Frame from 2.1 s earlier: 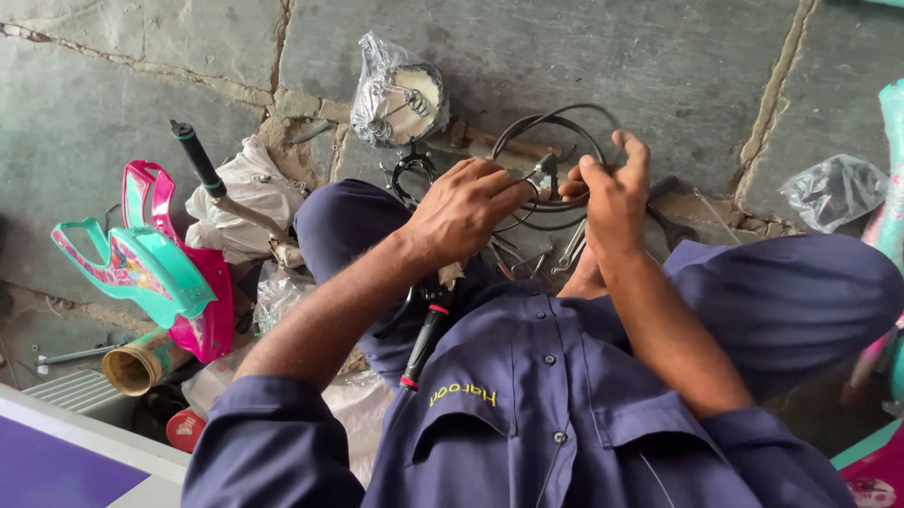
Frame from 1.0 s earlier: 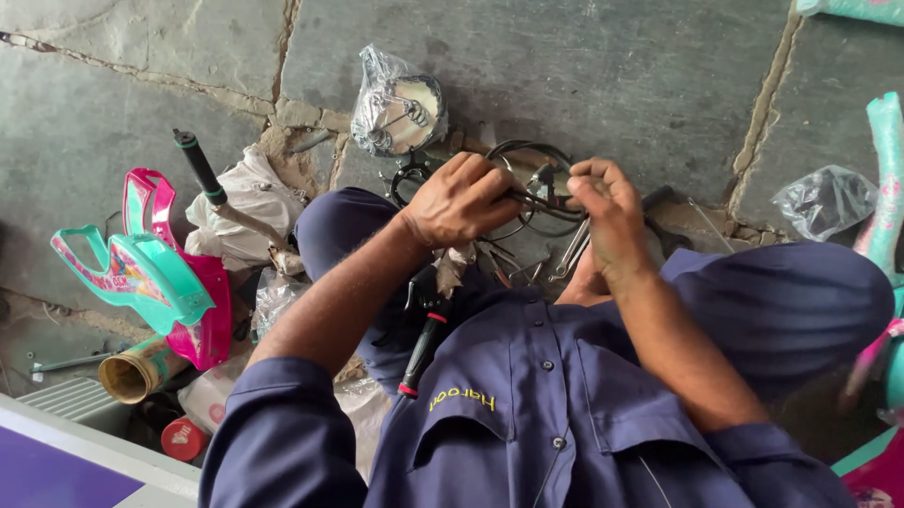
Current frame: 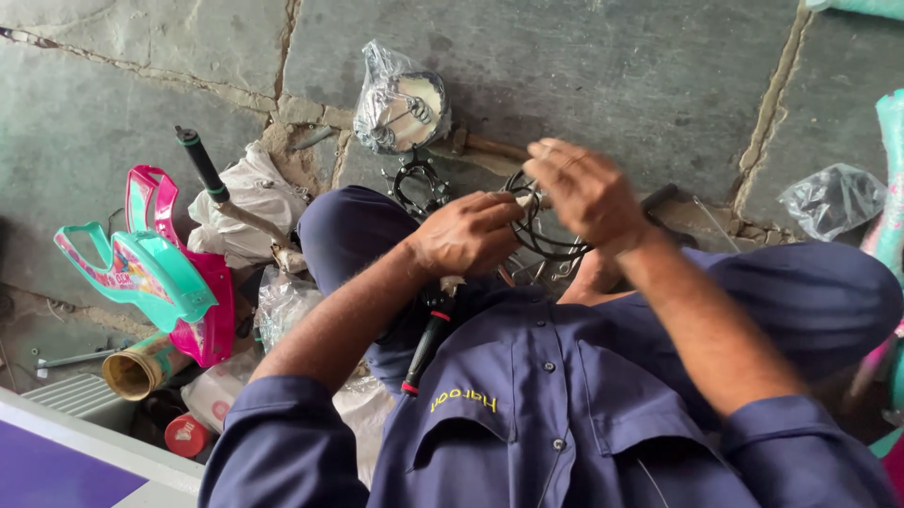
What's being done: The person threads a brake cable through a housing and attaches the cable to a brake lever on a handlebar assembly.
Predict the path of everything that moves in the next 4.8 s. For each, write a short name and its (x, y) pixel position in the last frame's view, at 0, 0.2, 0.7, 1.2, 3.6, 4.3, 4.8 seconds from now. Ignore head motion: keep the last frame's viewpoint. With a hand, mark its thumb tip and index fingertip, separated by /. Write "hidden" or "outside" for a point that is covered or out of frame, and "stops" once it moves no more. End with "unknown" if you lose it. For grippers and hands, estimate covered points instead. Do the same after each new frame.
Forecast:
handlebar with red-trimmed grips and black cable: (473, 247) (471, 249) (465, 225) (465, 209) (320, 99) stops
handlebar with teal-trimmed grips: (254, 223) (254, 223) (254, 223) (254, 223) (193, 222) outside (558, 113)
left hand: (509, 246)/(505, 238) (502, 243)/(502, 237) (484, 254)/(461, 209) (450, 236)/(460, 192) (209, 164)/(174, 165) outside (508, 120)/(520, 116)
right hand: (545, 175)/(533, 163) (525, 185)/(511, 156) (538, 195)/(535, 175) (561, 168)/(563, 139) unknown

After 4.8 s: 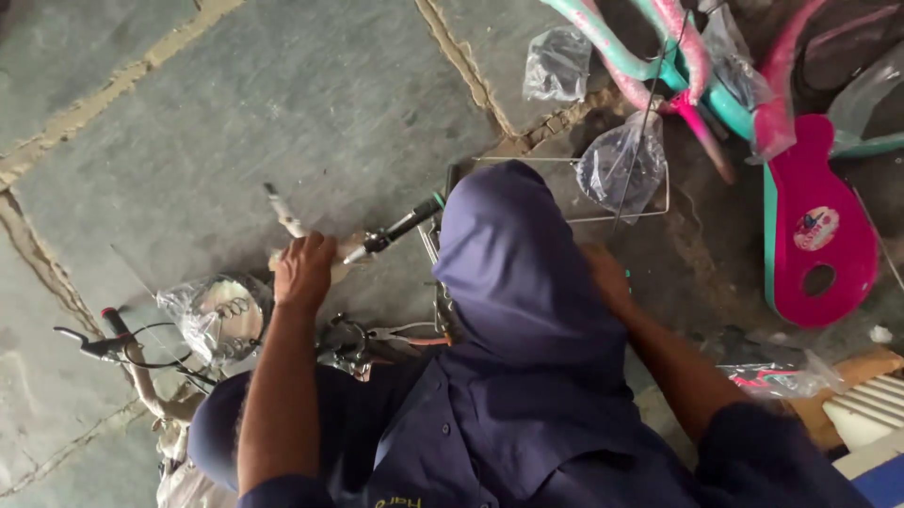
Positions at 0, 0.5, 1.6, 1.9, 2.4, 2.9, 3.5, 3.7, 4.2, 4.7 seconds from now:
grey cable housing: (636, 148) (636, 148) (616, 222) (674, 178) (326, 287) (319, 264) (341, 272) (333, 269) (339, 268) (324, 196)
brake cable with light sleeve: (667, 63) (667, 63) (664, 93) (732, 64) (360, 148) (421, 210) (472, 177) (479, 153) (497, 178) (402, 146)
left hand: (325, 249)/(331, 239) (376, 280)/(369, 255) (370, 275)/(363, 255) (390, 259)/(381, 235) (335, 268)/(323, 247) (403, 233)/(391, 214) (415, 236)/(413, 227) (404, 233)/(403, 228) (410, 231)/(407, 227) (339, 217)/(337, 214)
right hand: (580, 255)/(589, 243) (584, 257)/(595, 247) (634, 191)/(641, 177) (739, 27)/(746, 15) (337, 205)/(333, 201) (407, 207)/(397, 200) (442, 191)/(443, 204) (491, 112)/(495, 142) (433, 187)/(438, 216) (505, 76)/(492, 104)

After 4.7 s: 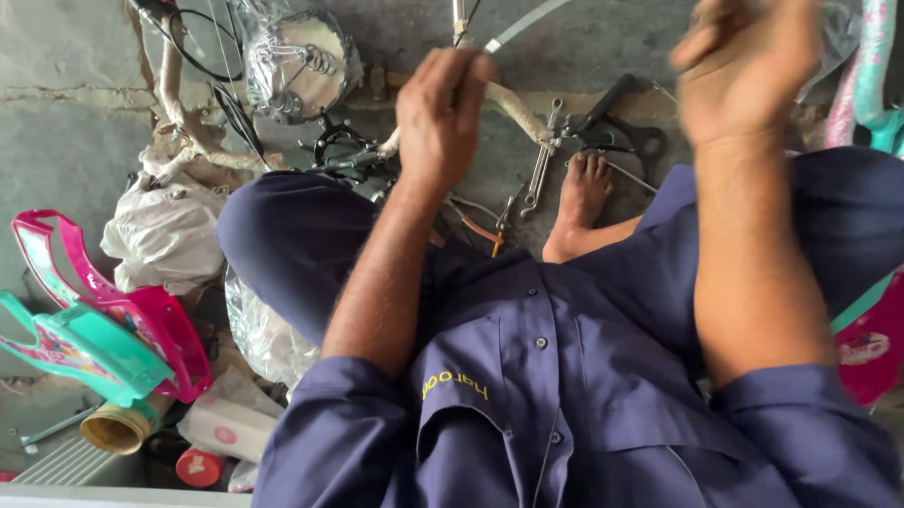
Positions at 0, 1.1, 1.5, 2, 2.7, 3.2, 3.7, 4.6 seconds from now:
handlebar with teal-trimmed grips: (477, 87) (451, 76) (440, 87) (444, 109) (509, 124) (497, 132) (461, 183) (402, 330)
grey cable housing: (470, 21) (358, 49) (265, 141) stops
brake cable with light sleeve: (565, 7) (643, 148) (645, 102) (735, 6) (662, 101) (586, 88) (485, 137) (837, 205)
left hand: (485, 64)/(481, 58) (405, 81)/(395, 85) (544, 142)/(481, 50) (528, 82)/(461, 8) (461, 48)/(443, 8) (448, 59)/(337, 32) (462, 112)/(406, 67) (516, 168)/(504, 163)
right hand: outside/(727, 18) (560, 119)/(581, 103) (548, 88)/(554, 65) (630, 12)/(609, 11) (529, 70)/outside (473, 43)/(475, 3) (446, 89)/(409, 30) outside

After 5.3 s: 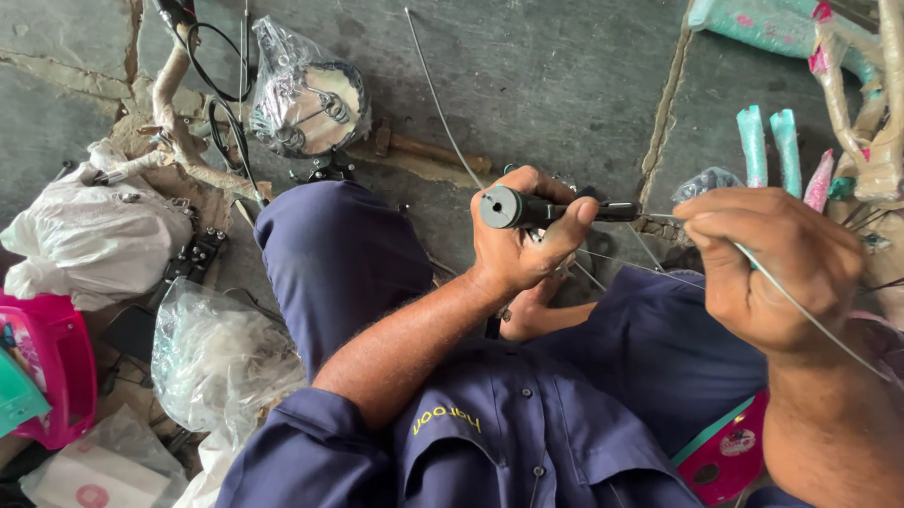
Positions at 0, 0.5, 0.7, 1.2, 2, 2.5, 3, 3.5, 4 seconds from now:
handlebar with teal-trimmed grips: (544, 240) (556, 197) (553, 174) (566, 141) (559, 129) (553, 155) (551, 153) (554, 162) (554, 164)
brake cable with light sleeve: (756, 265) (703, 127) (640, 66) outside (634, 37) (601, 66) (539, 201) (696, 16) (650, 40)
left hand: (594, 207)/(568, 202) (614, 86)/(576, 114) outside/(567, 21) outside outside outside outside outside outside
right hand: (687, 210)/(702, 209) (606, 160)/(604, 148) (578, 187)/(573, 175) (574, 134)/(571, 122) (470, 311)/(465, 284) (573, 126)/(567, 112) (546, 182)/(552, 157) outside (658, 48)/(674, 40)

